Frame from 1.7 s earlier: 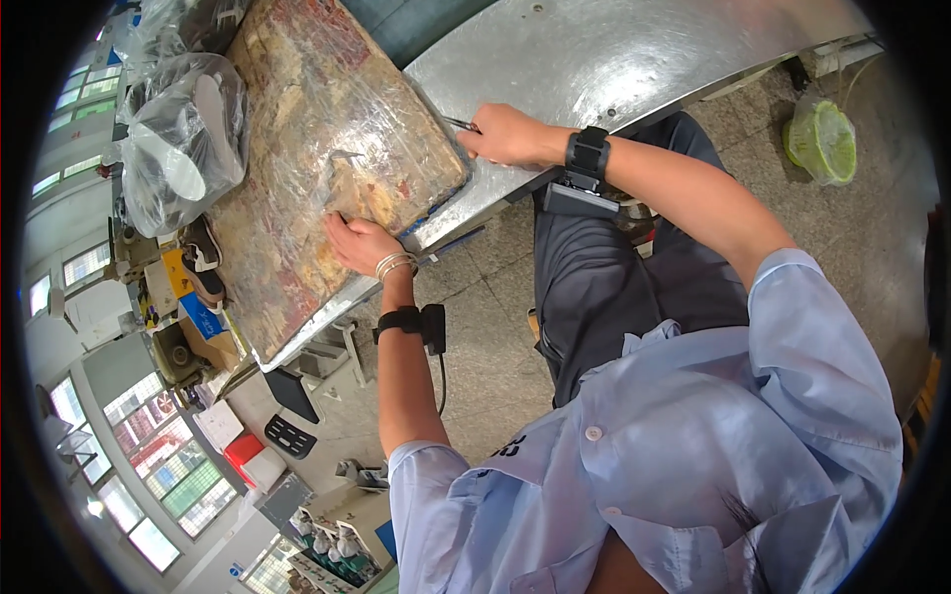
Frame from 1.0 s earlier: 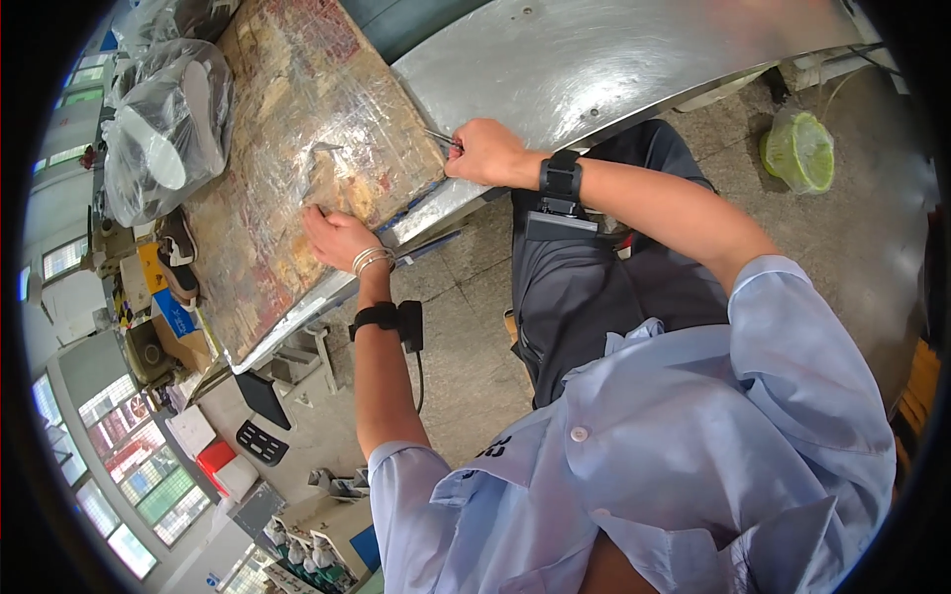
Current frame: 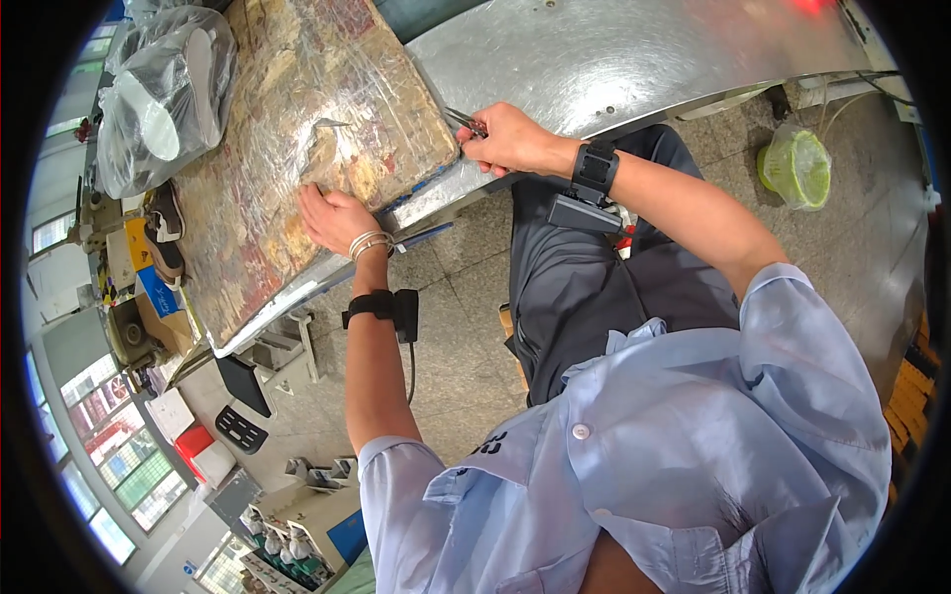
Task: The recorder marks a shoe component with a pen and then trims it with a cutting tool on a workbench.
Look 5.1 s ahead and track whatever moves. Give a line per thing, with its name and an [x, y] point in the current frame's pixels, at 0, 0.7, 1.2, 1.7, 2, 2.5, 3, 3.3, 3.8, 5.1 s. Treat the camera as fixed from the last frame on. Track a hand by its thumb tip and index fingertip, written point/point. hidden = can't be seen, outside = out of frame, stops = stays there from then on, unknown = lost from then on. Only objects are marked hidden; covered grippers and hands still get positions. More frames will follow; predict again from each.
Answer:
small metal thread snips: [467, 122] [456, 124] [464, 112] [478, 108] [460, 115] [462, 115] [460, 112] [456, 98] [475, 114] [484, 123]
right hand: [467, 150]/[471, 151] [461, 146]/[470, 149] [465, 138]/[472, 146] [472, 128]/[475, 135] [465, 142]/[466, 145] [465, 131]/[469, 134] [461, 137]/[462, 142] [456, 119]/[463, 130] [467, 123]/[485, 156] [471, 144]/[481, 154]

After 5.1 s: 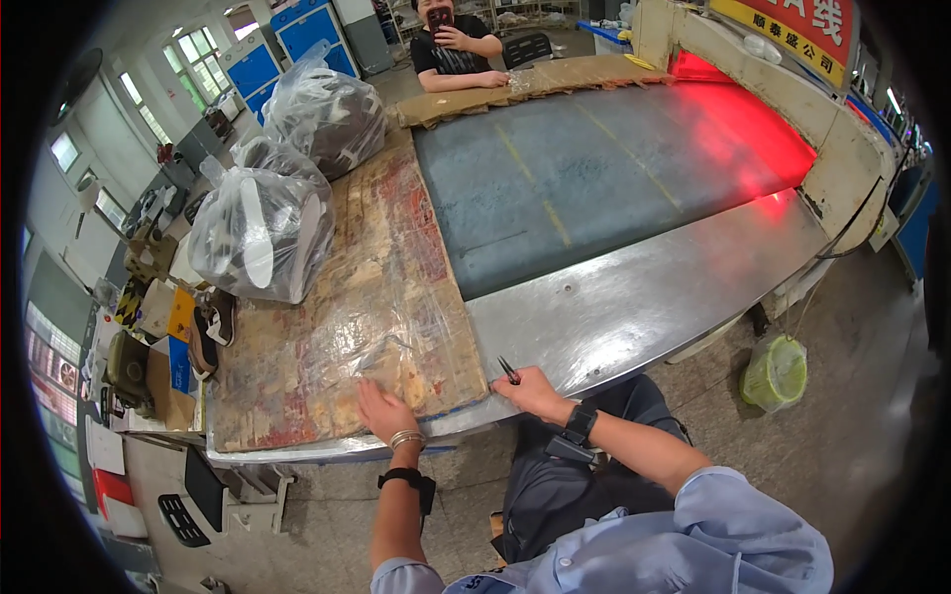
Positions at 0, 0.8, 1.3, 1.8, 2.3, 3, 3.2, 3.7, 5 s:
small metal thread snips: [508, 371] [510, 380] [506, 372] [500, 379] [499, 392] [493, 399] [491, 401] hidden [493, 384]
right hand: [496, 385]/[502, 393] [497, 388]/[504, 394] [495, 389]/[502, 395] [488, 395]/[496, 394] [485, 400]/[493, 403] [482, 407]/[488, 413] [478, 400]/[489, 404] [474, 397]/[490, 400] [484, 398]/[483, 403]

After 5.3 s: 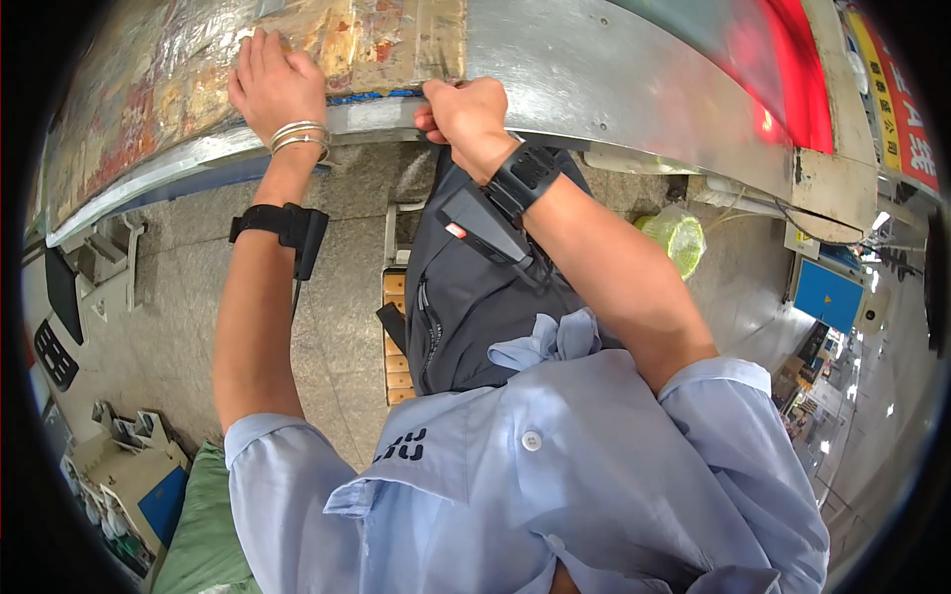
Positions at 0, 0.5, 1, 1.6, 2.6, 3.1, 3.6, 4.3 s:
small metal thread snips: [462, 85] [483, 90] [576, 131] [649, 177] [621, 185] [548, 168] [595, 183] [666, 223]
left hand: [286, 52]/[274, 30] [286, 54]/[272, 33] [291, 66]/[278, 40] [471, 176]/[475, 153] [563, 179]/[559, 181] [523, 180]/[528, 181] [505, 170]/[507, 178] [584, 170]/[591, 167]
right hand: [430, 85]/[426, 104] [464, 99]/[454, 113] [552, 139]/[546, 153] [634, 192]/[615, 174] [613, 205]/[588, 184] [554, 186]/[555, 142] [591, 195]/[574, 186] [661, 228]/[653, 212]

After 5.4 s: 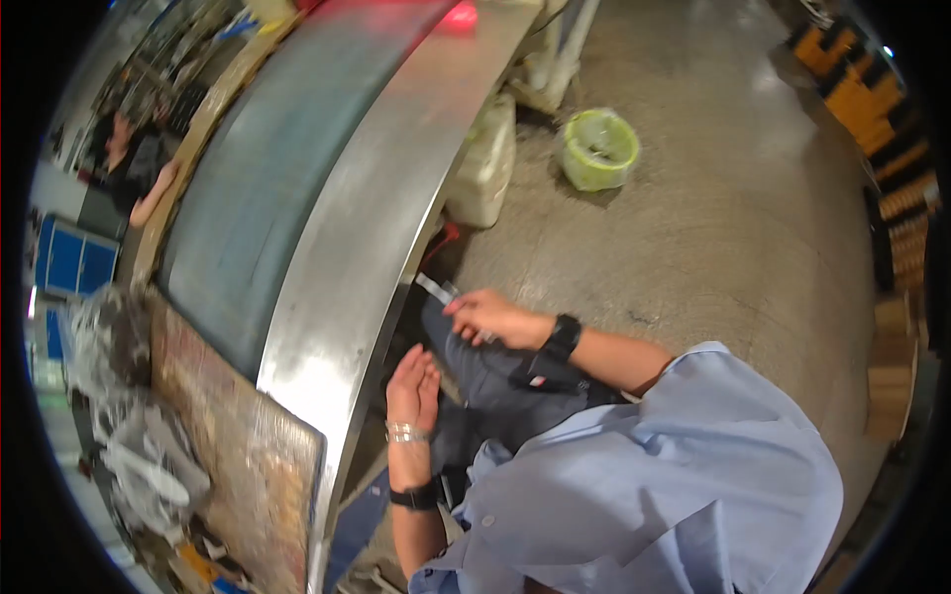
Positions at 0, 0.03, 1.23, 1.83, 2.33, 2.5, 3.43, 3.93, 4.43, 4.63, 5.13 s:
small metal thread snips: [453, 294] [448, 295] hidden [503, 312] [535, 323] [541, 320] [483, 310] [407, 369] hidden hidden hidden
left hand: [419, 362]/[418, 347] [420, 362]/[420, 347] [462, 373]/[465, 363] [434, 299]/[441, 294] [581, 179]/[582, 185] [603, 134]/[601, 143] [487, 314]/[481, 301] [412, 372]/[409, 367] [440, 322]/[438, 330] [465, 323]/[462, 329] [483, 349]/[480, 353]
right hand: [457, 320]/[447, 316] [451, 325]/[442, 322] [402, 312]/[404, 322] [486, 311]/[478, 316] [519, 315]/[510, 317] [531, 316]/[520, 317] [480, 319]/[469, 330] [424, 361]/[419, 381] [543, 346]/[538, 352] stops

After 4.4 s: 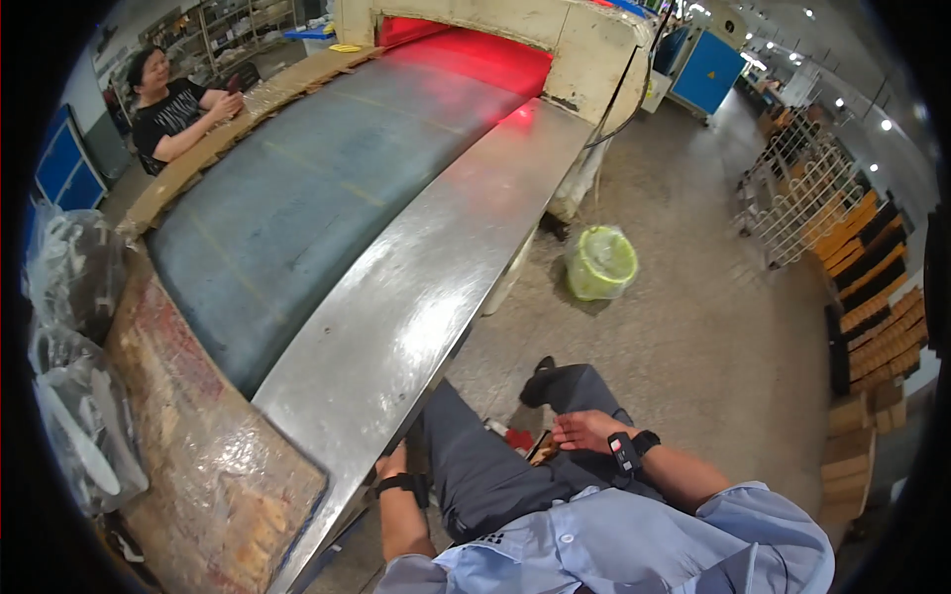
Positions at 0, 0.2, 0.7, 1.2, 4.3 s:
left hand: [445, 383]/[438, 392] [468, 390]/[461, 396] [477, 420]/[469, 424] [493, 444]/[485, 446] unknown
right hand: [563, 416]/[555, 422] [572, 416]/[562, 421] [565, 421]/[556, 427] [568, 427]/[558, 432] [562, 392]/[551, 392]

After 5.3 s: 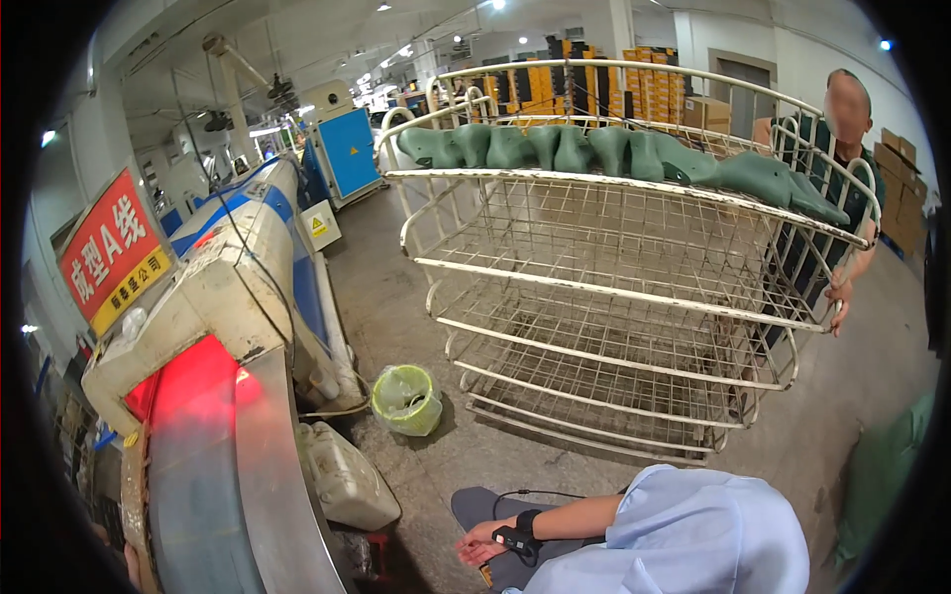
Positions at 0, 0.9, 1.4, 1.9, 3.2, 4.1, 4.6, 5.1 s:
left hand: outside [409, 405]/[454, 436] [399, 285]/[424, 316] [463, 256]/[475, 277] [459, 153]/[470, 168] [595, 145]/[606, 137] [591, 139]/[605, 134] [597, 146]/[614, 137]
right hand: [460, 543]/[456, 550] [451, 533]/[444, 541] [474, 474]/[464, 477] [535, 423]/[529, 426] [658, 183]/[660, 170] [743, 234]/[760, 228] [738, 229]/[756, 221] [764, 261]/[769, 244]

